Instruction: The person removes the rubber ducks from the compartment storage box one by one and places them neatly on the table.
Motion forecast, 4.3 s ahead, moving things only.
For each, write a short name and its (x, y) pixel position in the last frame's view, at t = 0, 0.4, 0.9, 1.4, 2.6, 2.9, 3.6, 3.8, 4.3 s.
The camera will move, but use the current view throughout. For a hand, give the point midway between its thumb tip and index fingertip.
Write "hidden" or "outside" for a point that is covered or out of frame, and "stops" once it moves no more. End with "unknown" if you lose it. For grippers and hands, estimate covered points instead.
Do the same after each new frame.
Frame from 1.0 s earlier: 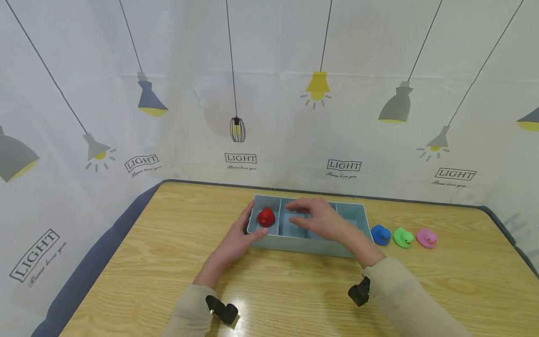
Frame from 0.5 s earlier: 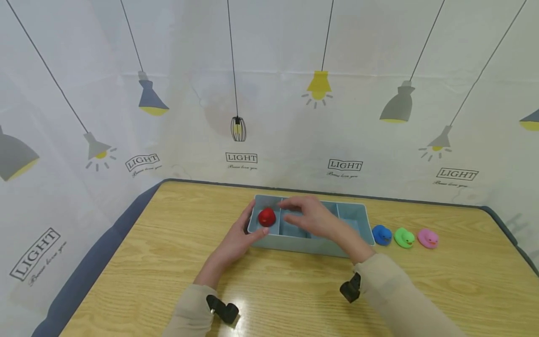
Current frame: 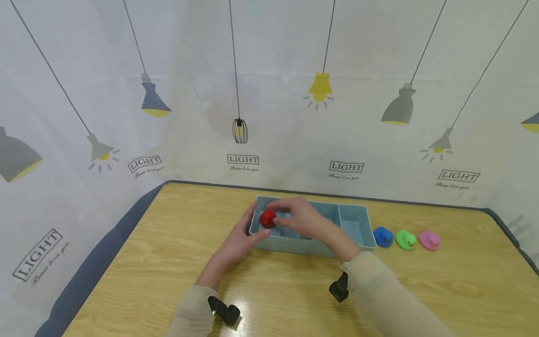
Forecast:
red rubber duck: (268, 219) (268, 219) (268, 219) (267, 220) (264, 221) (264, 221) (267, 216) (268, 211) (293, 202)
right hand: (270, 211) (268, 209) (264, 211) (265, 216) (265, 217) (264, 217) (266, 212) (267, 208) (293, 199)

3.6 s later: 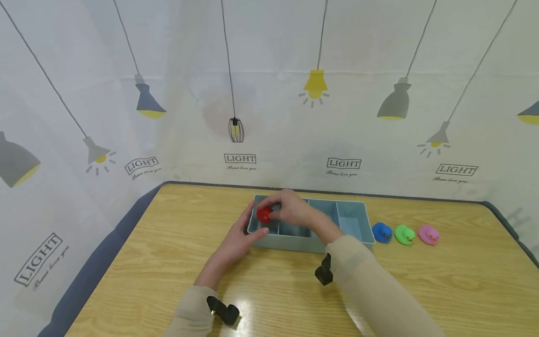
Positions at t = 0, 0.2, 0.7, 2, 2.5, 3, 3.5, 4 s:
red rubber duck: (264, 214) (266, 209) (290, 200) (400, 214) (429, 218) (451, 228) (452, 238) (451, 237)
right hand: (264, 211) (265, 206) (290, 197) (395, 212) (424, 214) (444, 222) (446, 233) (448, 232)

